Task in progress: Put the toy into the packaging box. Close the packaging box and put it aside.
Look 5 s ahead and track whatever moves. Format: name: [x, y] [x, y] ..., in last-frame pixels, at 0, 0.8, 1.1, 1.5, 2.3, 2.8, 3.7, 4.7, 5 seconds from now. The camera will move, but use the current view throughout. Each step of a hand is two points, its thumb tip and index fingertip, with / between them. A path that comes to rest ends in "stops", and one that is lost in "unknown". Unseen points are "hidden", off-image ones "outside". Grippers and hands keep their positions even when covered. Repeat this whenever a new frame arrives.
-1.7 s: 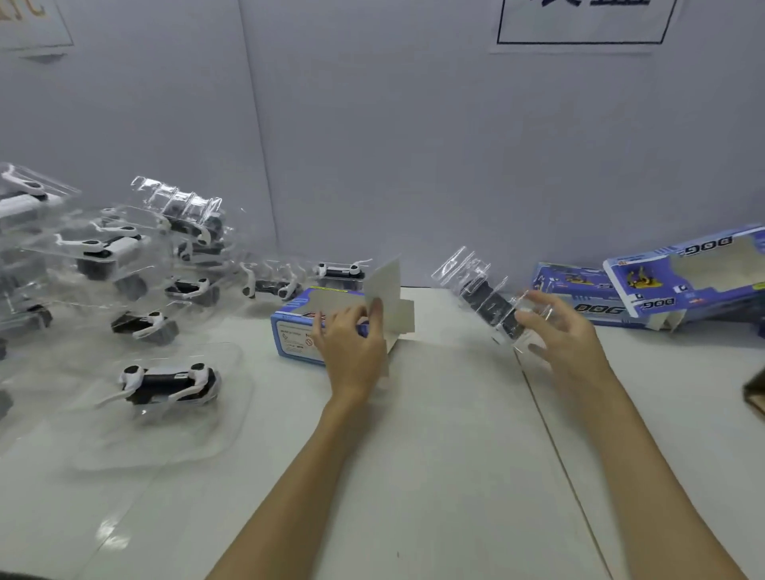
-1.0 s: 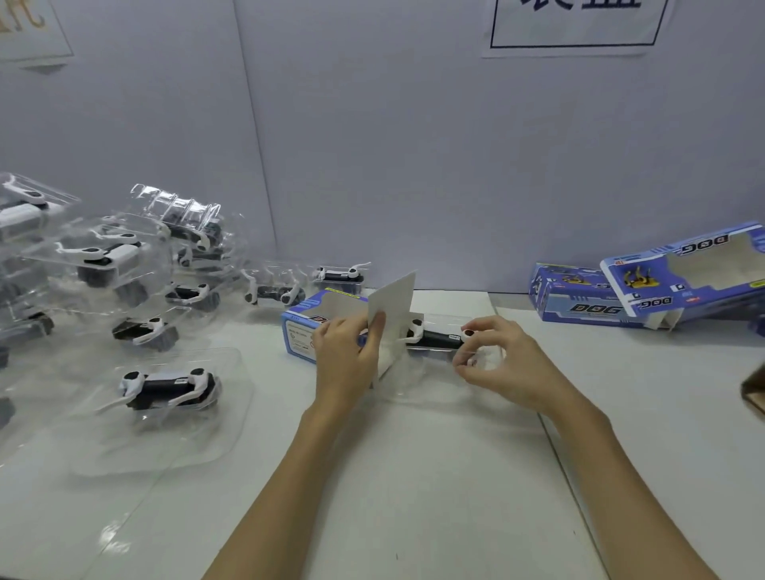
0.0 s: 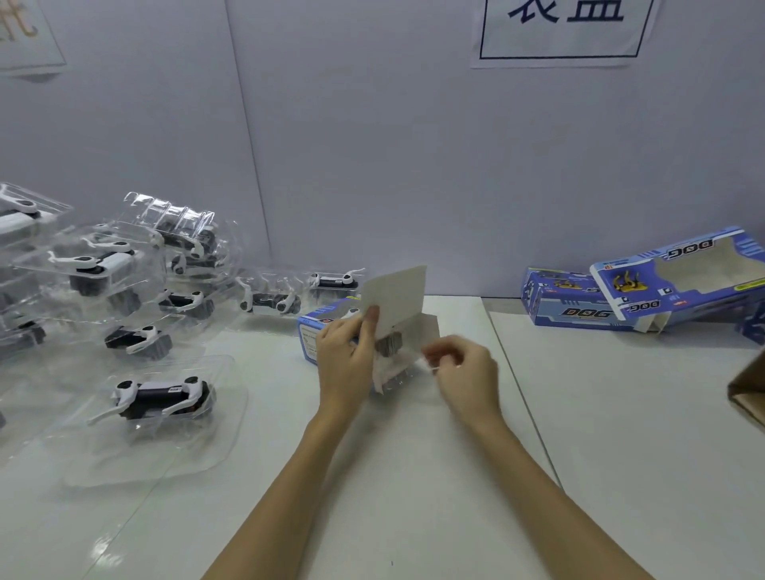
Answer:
toy robot dog in clear plastic tray: [390, 346] [403, 311] [407, 298] [409, 305] hidden hidden hidden hidden hidden
blue DOG packaging box: [361, 335] [402, 348] [405, 356] [408, 364] [407, 356] [367, 327] [369, 344] [361, 335] [361, 335]
left hand: [373, 308]/[365, 350] [359, 289]/[367, 284] [395, 298]/[386, 266] [393, 295]/[386, 307] [381, 298]/[373, 279] [427, 358]/[378, 275] [439, 373]/[416, 293] [435, 349]/[411, 301] [427, 343]/[403, 293]
right hand: [450, 364]/[425, 349] [453, 297]/[441, 283] [448, 295]/[443, 286] [454, 290]/[448, 295] [427, 307]/[438, 291] [424, 311]/[436, 305] [433, 324]/[436, 285] [426, 321]/[422, 283] [397, 343]/[422, 281]

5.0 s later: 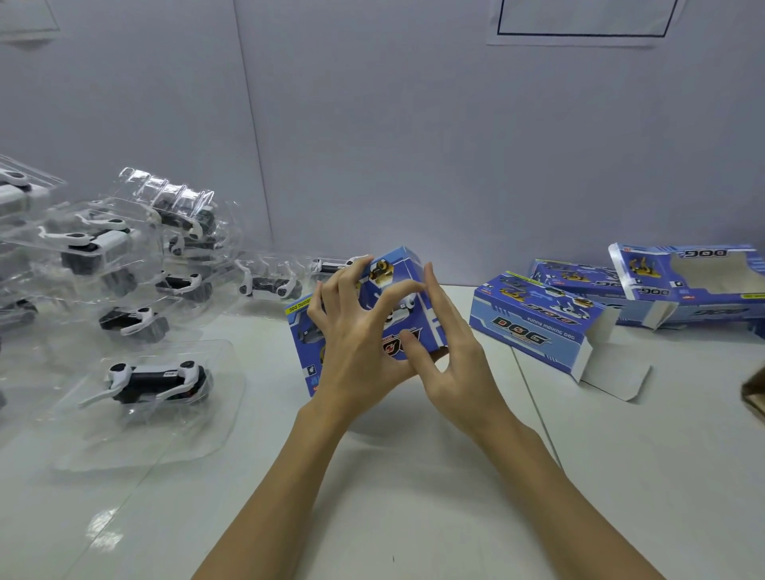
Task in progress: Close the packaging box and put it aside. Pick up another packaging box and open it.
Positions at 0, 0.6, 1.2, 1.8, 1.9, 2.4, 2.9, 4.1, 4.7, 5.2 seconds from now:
toy robot dog in clear plastic tray: hidden hidden hidden [434, 303] [432, 298] [418, 326] [655, 194] hidden hidden hidden
blue DOG packaging box: [366, 323] [367, 322] [409, 340] [431, 308] [429, 306] [409, 328] [648, 200] hidden hidden hidden
blue DOG packaging box: [540, 324] [540, 324] [540, 324] [540, 324] [540, 324] [540, 324] [540, 324] [408, 317] [442, 293] [447, 327]
left hand: [435, 333]/[412, 280] [433, 336]/[392, 267] [396, 317]/[349, 310] [381, 288]/[373, 279] [394, 300]/[375, 277] [379, 302]/[367, 287] [358, 299]/[375, 310] [424, 338]/[423, 275] [433, 310]/[393, 260] [451, 323]/[410, 264]
right hand: [403, 332]/[432, 268] [409, 332]/[427, 278] [484, 305]/[463, 302] [487, 295]/[477, 330] [490, 294]/[472, 329] [465, 321]/[464, 321] [693, 248]/[621, 267] [510, 277]/[506, 276] [475, 286]/[506, 230] [477, 286]/[491, 254]

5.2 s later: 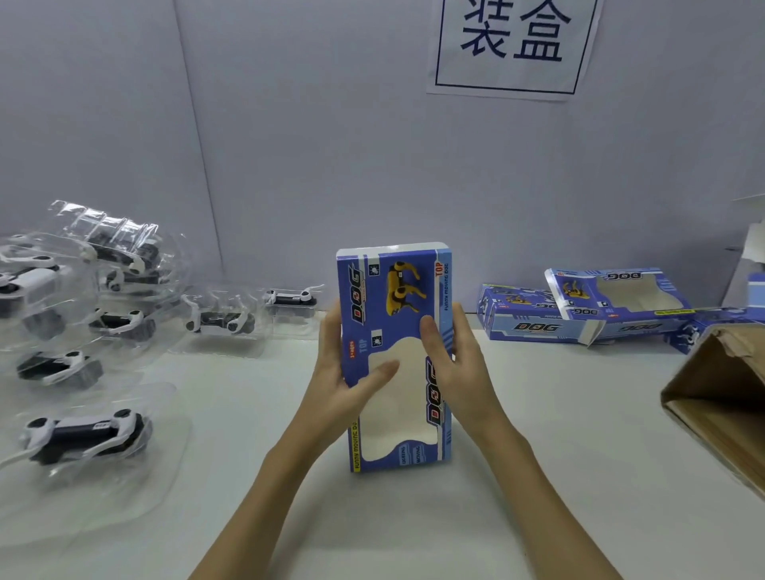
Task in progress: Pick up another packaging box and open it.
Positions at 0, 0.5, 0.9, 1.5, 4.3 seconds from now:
blue DOG packaging box: [396, 359] [405, 376] [405, 368] [400, 378] [348, 352]
toy robot dog in clear plastic tray: [84, 439] [84, 439] [84, 439] [84, 439] [385, 251]
left hand: [400, 354]/[360, 298] [374, 323]/[362, 295] [381, 326]/[354, 281] [369, 318]/[351, 286] [359, 399]/[363, 325]
right hand: [422, 317]/[435, 286] [435, 311]/[441, 288] [437, 302]/[436, 296] [434, 309]/[421, 303] [383, 303]/[407, 273]

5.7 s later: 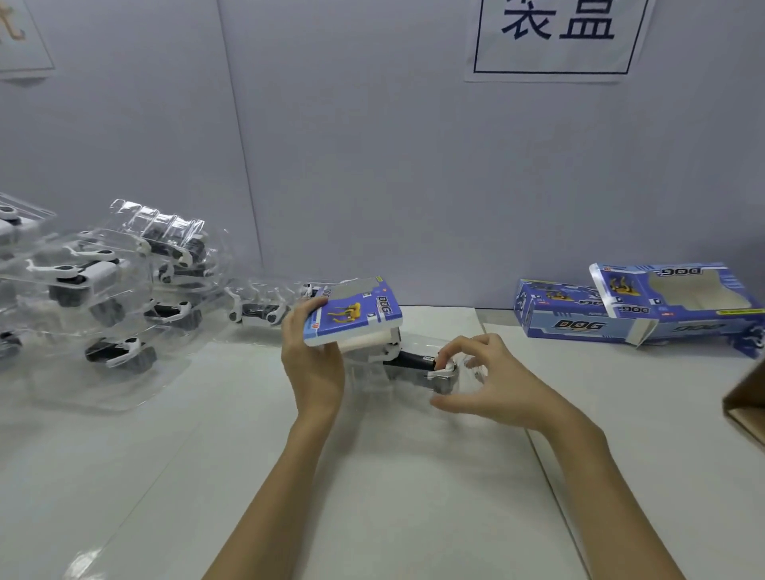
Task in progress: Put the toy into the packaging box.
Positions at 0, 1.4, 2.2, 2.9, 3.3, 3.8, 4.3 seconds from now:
blue DOG packaging box: [350, 315] [380, 325] [386, 334] [373, 332] [377, 335] [398, 337] [397, 337]
toy robot dog in clear plastic tray: [416, 365] [456, 359] [445, 373] [441, 370] [452, 376] [457, 381] [453, 383]
left hand: [329, 332]/[325, 303] [354, 340]/[369, 313] [381, 377]/[385, 333] [368, 373]/[381, 336] [395, 379]/[389, 344] [380, 375]/[386, 330] [389, 371]/[389, 336]
right hand: [433, 403]/[436, 365] [473, 390]/[481, 351] [437, 406]/[464, 370] [404, 391]/[449, 356] [479, 358]/[473, 358] [484, 354]/[477, 347] [480, 360]/[471, 352]

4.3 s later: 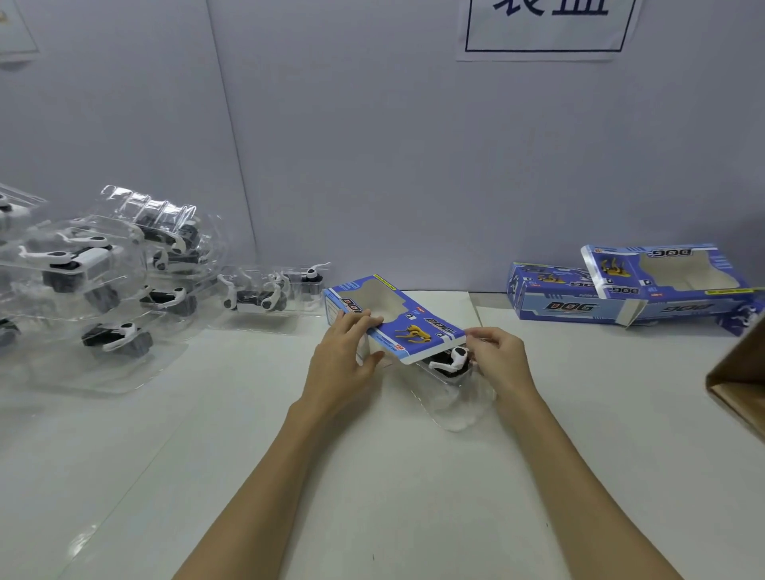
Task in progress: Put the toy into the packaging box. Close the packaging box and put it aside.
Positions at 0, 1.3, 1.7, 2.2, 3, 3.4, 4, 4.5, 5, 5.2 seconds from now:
blue DOG packaging box: [388, 319] [389, 309] [417, 337] [424, 353] [422, 352] [418, 333] [368, 329] stops
toy robot dog in clear plastic tray: [443, 364] [402, 310] [411, 280] [420, 294] hidden hidden hidden hidden hidden hidden
left hand: [381, 352]/[381, 319] [365, 291]/[355, 283] [389, 293]/[367, 257] [406, 289]/[399, 282] [390, 296]/[396, 278] [410, 313]/[373, 274] [412, 376]/[378, 278] [417, 374]/[408, 295] [421, 372]/[418, 308] [419, 367]/[413, 304]
right hand: [470, 340]/[462, 333] [440, 294]/[440, 286] [456, 277]/[459, 263] [465, 278]/[472, 257] [460, 292]/[450, 277] [452, 288]/[459, 276] [436, 294]/[423, 259] [427, 304]/[423, 263] [430, 303]/[422, 267] [427, 298]/[416, 260]

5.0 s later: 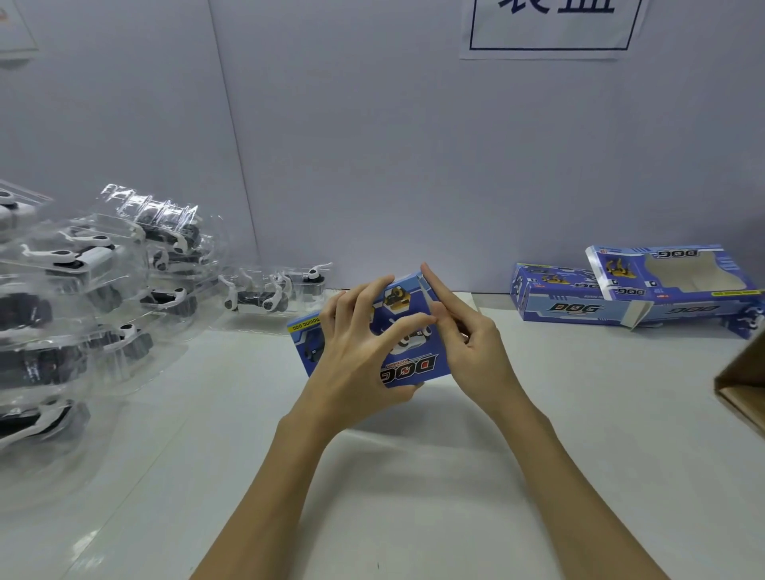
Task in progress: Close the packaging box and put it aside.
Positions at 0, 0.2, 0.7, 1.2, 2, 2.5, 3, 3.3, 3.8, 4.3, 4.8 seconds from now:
blue DOG packaging box: [372, 335] [370, 333] [364, 326] [363, 325] [356, 323] [356, 323] [400, 345] [380, 332] [405, 303] [387, 336] outside
toy robot dog in clear plastic tray: hidden hidden hidden hidden hidden hidden hidden hidden [408, 301] [394, 330] hidden
left hand: [426, 375]/[423, 310] [423, 369]/[418, 305] [427, 356]/[410, 284] [426, 353]/[412, 287] [414, 347]/[392, 280] [413, 345]/[380, 265] [406, 337]/[355, 310] [336, 298]/[320, 319] [359, 304]/[364, 298] [347, 304]/[334, 299] [328, 307]/[358, 327]
right hand: [435, 305]/[427, 267] [432, 300]/[421, 260] [437, 297]/[421, 269] [437, 304]/[422, 269] [402, 322]/[402, 269] [404, 315]/[401, 270] [461, 298]/[437, 285] [423, 358]/[430, 298] [470, 291]/[454, 280] [449, 335]/[450, 357] [671, 246]/[685, 263]

